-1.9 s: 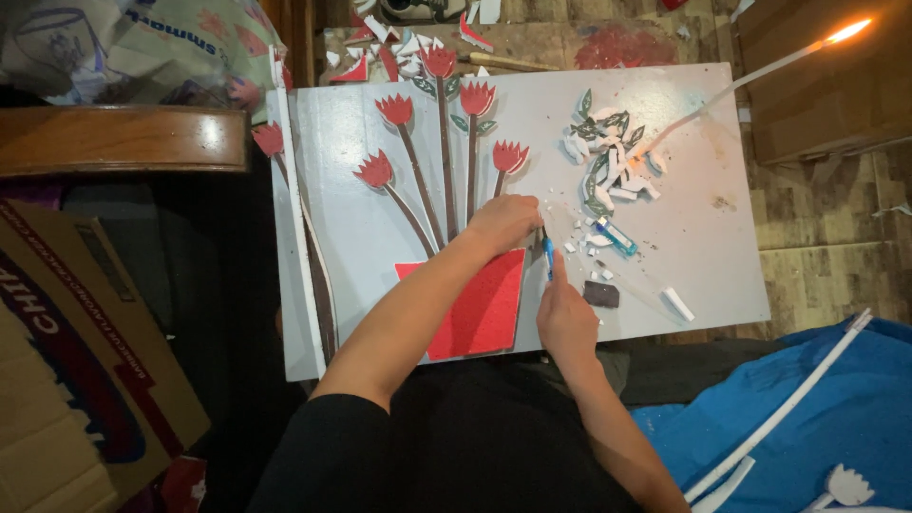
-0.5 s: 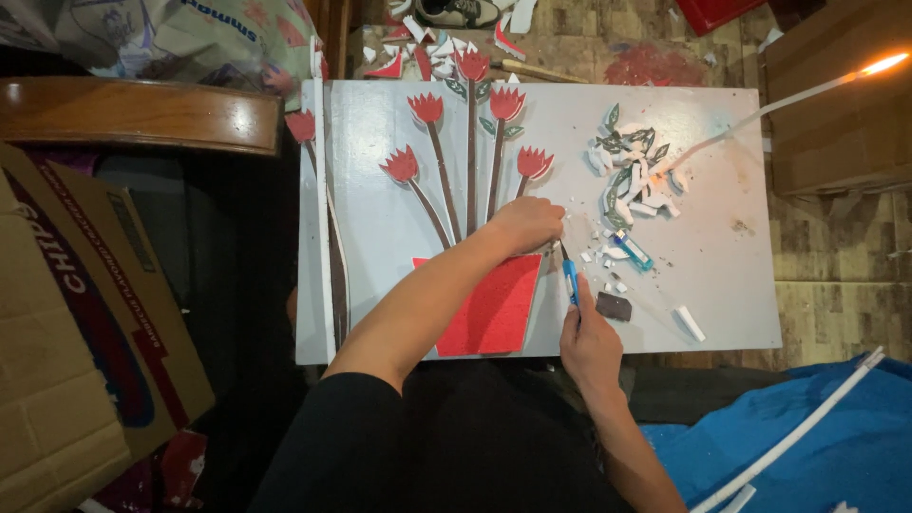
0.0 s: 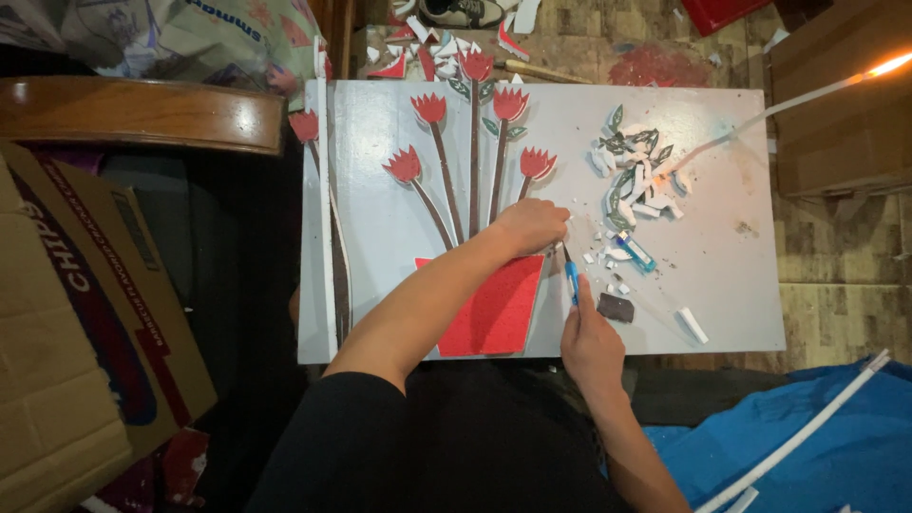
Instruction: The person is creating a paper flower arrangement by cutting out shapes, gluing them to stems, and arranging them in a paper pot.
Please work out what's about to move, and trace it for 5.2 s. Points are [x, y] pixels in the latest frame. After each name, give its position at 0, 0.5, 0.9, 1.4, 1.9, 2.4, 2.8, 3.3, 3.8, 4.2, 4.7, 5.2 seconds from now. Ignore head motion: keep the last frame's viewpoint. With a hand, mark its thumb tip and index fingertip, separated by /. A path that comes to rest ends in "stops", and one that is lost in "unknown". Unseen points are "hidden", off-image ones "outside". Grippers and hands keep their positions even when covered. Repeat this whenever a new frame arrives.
blue utility knife: [573, 278] [570, 273] [607, 302] [608, 237] [604, 237] [595, 255] [608, 265] [602, 265] [602, 265] [601, 264] [637, 261] [626, 176]
green foam leaf cutout: [560, 242] [559, 241] [561, 236] [573, 248] [568, 248] [429, 142] [410, 127] [416, 127] [418, 130] stops
left hand: [549, 229]/[547, 238] [547, 228]/[546, 238] [546, 241]/[554, 238] [563, 240]/[566, 243] [556, 244]/[561, 246] [430, 154]/[440, 135] [408, 136]/[414, 124] [406, 133]/[413, 124] [412, 139]/[412, 122] [416, 144]/[416, 123] [409, 159]/[403, 149] [541, 298]/[544, 283]
right hand: [574, 315]/[581, 279] [571, 311]/[578, 273] [597, 320]/[596, 317] [583, 249]/[595, 244] [577, 250]/[592, 244] [569, 270]/[587, 262] [584, 278]/[600, 274] [583, 277]/[591, 281] [583, 276]/[591, 281] [584, 277]/[592, 280] [608, 265]/[618, 269] [604, 206]/[625, 202]

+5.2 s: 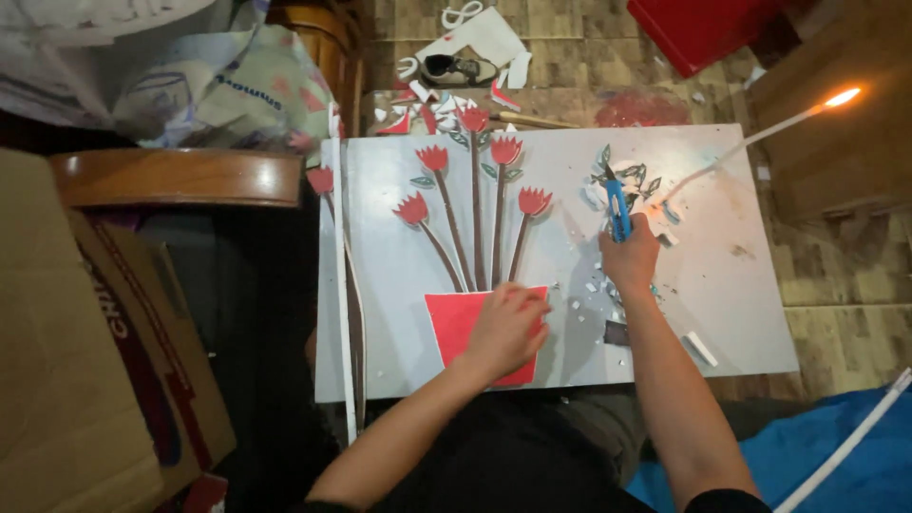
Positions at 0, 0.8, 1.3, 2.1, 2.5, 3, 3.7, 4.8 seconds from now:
blue utility knife: [618, 208] [657, 256] [611, 256] [606, 250] [621, 247] [657, 290] [597, 310] [585, 302]
green foam leaf cutout: hidden [627, 273] [578, 276] [570, 272] [576, 263] [567, 246] [566, 253] [568, 261]
left hand: [546, 327]/[548, 312] [600, 320]/[592, 308] [565, 276]/[570, 271] [562, 275]/[571, 269] [582, 274]/[583, 257] [568, 249]/[576, 239] [557, 261]/[564, 250] [550, 260]/[554, 269]
right hand: [601, 237]/[620, 232] [613, 278]/[634, 268] [569, 283]/[592, 274] [577, 277]/[596, 270] [581, 268]/[600, 262] [632, 300]/[636, 308] [596, 329]/[601, 312] [586, 328]/[590, 302]

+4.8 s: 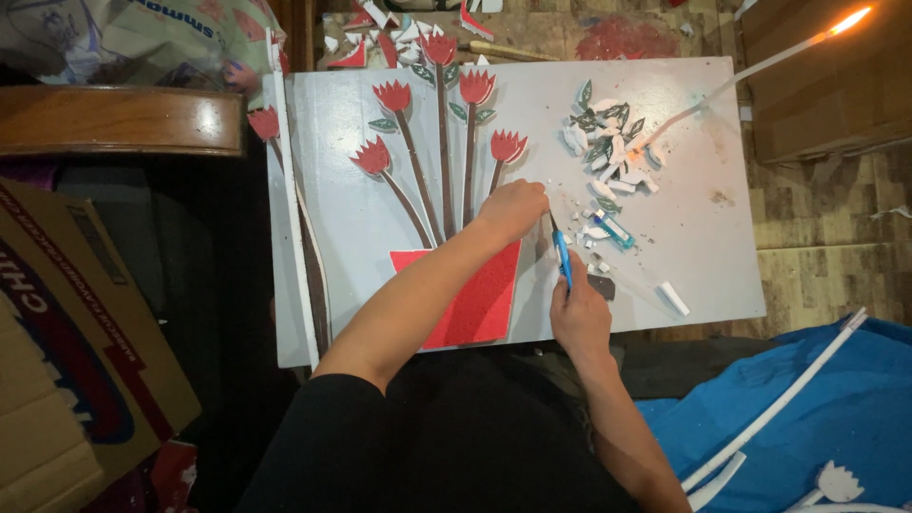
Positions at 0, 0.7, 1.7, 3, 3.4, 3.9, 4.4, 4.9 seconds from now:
blue utility knife: [561, 255] [561, 250] [563, 281] [556, 249] [551, 246] [552, 258] [548, 256] [590, 280]
left hand: [526, 210]/[530, 220] [532, 208]/[532, 216] [534, 225]/[539, 221] [518, 206]/[532, 206] [519, 208]/[525, 217] [527, 212]/[526, 215] [533, 213]/[528, 216] [544, 219]/[549, 197]
right hand: [562, 282]/[566, 255] [561, 278]/[567, 248] [561, 310]/[568, 285] [557, 276]/[563, 239] [552, 273]/[557, 239] [552, 287]/[557, 251] [543, 283]/[552, 248] [569, 294]/[577, 283]

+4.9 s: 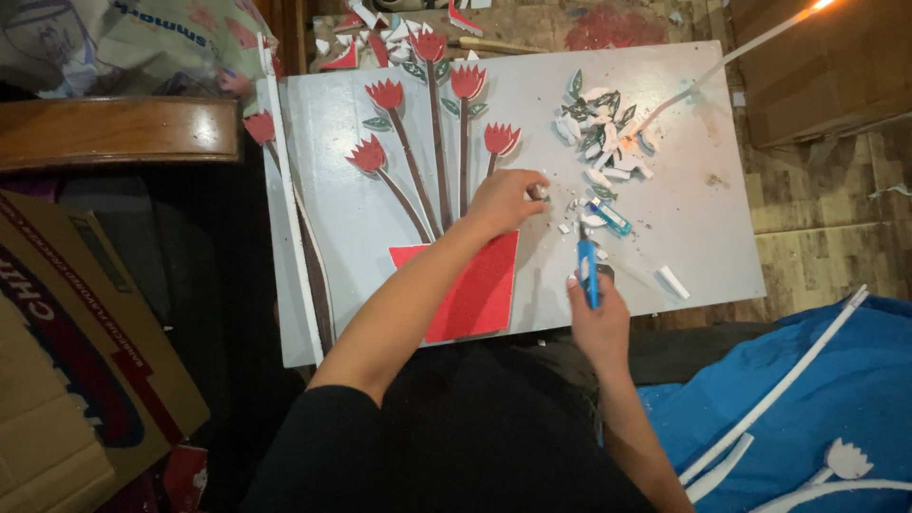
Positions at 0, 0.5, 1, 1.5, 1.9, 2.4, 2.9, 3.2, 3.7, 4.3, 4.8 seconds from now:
blue utility knife: [589, 268] [596, 216] [566, 204] [583, 178] [593, 224] [572, 284] [562, 273] [558, 267] [555, 265] [556, 261] [561, 270]
green foam leaf cutout: [537, 192] [558, 224] [541, 219] [490, 144] [492, 136] [556, 196] [543, 209] [544, 207] [546, 205] [547, 208] [548, 215]
left hand: [541, 209]/[545, 188] [552, 213]/[553, 211] [530, 209]/[540, 206] [497, 160]/[502, 140] [496, 149]/[492, 142] [550, 202]/[564, 189] [543, 207]/[556, 199] [542, 207]/[557, 199] [543, 215]/[557, 202] [545, 216]/[556, 203] [546, 222]/[556, 208]
right hand: [568, 283]/[576, 271] [562, 234]/[578, 227] [551, 228]/[559, 215] [550, 198]/[568, 187] [576, 237]/[581, 230] [573, 306]/[578, 286] [563, 291]/[564, 264] [558, 284]/[561, 257] [557, 284]/[561, 256] [557, 284]/[562, 253] [563, 298]/[563, 267]

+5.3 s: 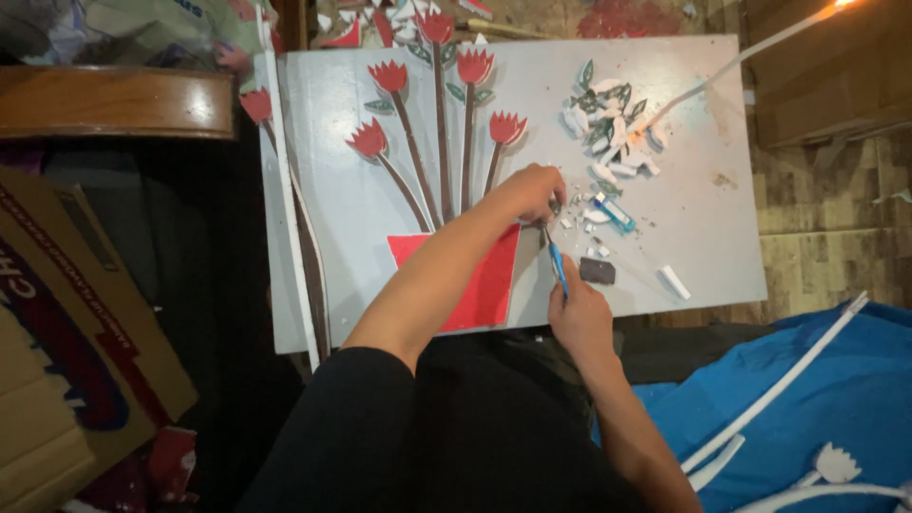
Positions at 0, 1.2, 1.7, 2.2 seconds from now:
blue utility knife: [557, 264] [581, 257] hidden hidden
green foam leaf cutout: [553, 207] [540, 201] [486, 233] [427, 96]
left hand: [550, 221]/[562, 205] [542, 202]/[550, 185] [482, 233]/[480, 190] [341, 169]/[356, 192]
right hand: [557, 290]/[558, 259] [579, 276]/[590, 245] [480, 246]/[477, 231] [434, 101]/[429, 86]

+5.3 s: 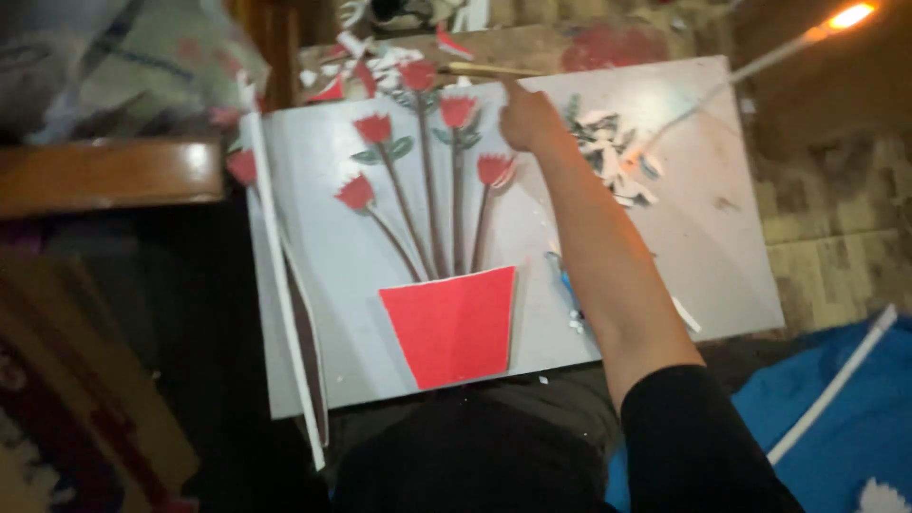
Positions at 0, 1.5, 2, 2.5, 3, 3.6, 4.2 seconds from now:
translucent glue stick: hidden hidden [786, 180] [828, 163] [879, 142] [882, 76] [863, 75]
right hand: [511, 113]/[506, 74] [751, 243]/[755, 245] [798, 204]/[797, 199] unknown

